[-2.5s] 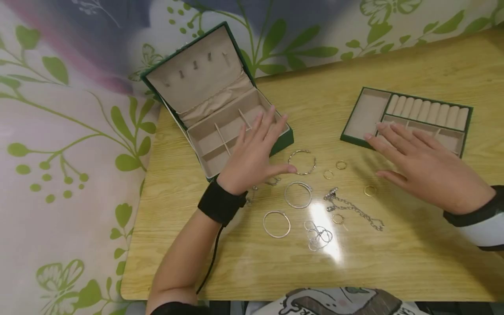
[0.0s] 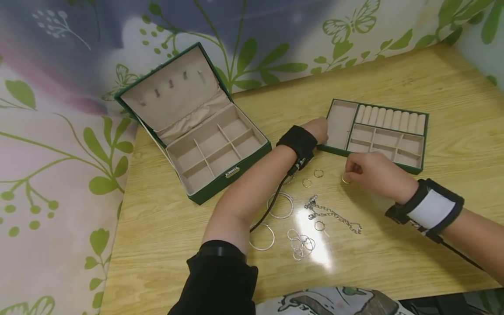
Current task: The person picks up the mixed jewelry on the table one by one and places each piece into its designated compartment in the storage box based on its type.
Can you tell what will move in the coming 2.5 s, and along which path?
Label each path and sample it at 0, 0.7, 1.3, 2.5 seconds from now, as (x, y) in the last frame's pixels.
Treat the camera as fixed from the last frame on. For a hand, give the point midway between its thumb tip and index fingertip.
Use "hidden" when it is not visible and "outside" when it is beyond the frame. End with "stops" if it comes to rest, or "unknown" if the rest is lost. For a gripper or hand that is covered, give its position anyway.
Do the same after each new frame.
gold ring: (346, 179) (367, 119) (377, 95) hidden
right hand: (342, 175) (362, 118) (370, 95) (360, 121)

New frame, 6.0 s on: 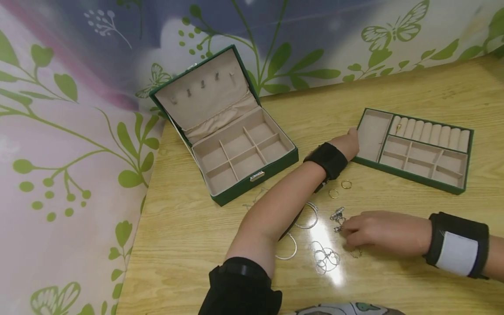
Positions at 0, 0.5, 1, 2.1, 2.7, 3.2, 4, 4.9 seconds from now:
gold ring: hidden hidden (350, 237) (380, 156) (415, 121) (414, 123) hidden hidden
right hand: (346, 247) (349, 250) (348, 234) (380, 155) (411, 125) (406, 127) (399, 128) (399, 134)

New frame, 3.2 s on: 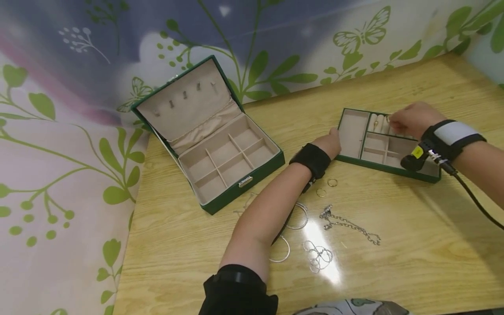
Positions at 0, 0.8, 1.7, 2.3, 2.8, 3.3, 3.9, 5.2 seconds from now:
right hand: (381, 124) (375, 125) (376, 130) (378, 130) (379, 130) (381, 128) (351, 150) (328, 184)

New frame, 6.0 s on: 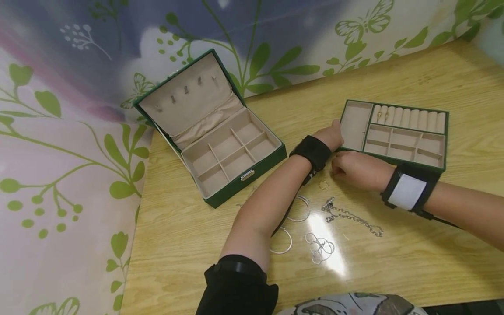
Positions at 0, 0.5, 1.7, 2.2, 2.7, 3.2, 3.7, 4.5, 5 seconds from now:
gold ring: (333, 174) (341, 162) (393, 114) (399, 111) (395, 115) hidden hidden hidden hidden
right hand: (331, 174) (337, 166) (390, 113) (400, 112) (396, 111) (393, 112) stops

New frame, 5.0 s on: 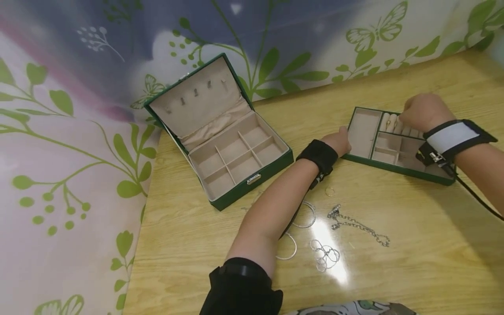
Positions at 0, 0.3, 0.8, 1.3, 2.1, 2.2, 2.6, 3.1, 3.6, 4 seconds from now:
thin gold ring: (330, 192) (330, 192) hidden hidden hidden hidden (333, 187) (348, 175) (366, 147) (404, 118)
right hand: (399, 121) (363, 151) (329, 195) (327, 193) (326, 190) (329, 193) (334, 187) (346, 174) (365, 145) (402, 114)

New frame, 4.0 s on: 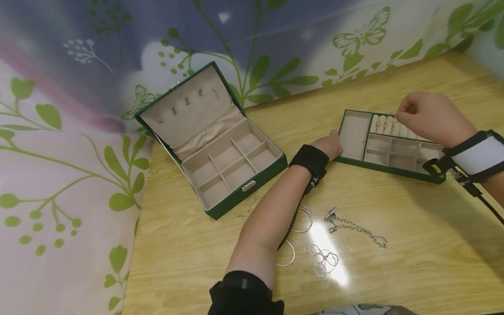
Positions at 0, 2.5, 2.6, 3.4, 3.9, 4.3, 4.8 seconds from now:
thin gold ring: (393, 119) hidden hidden hidden (396, 129) stops

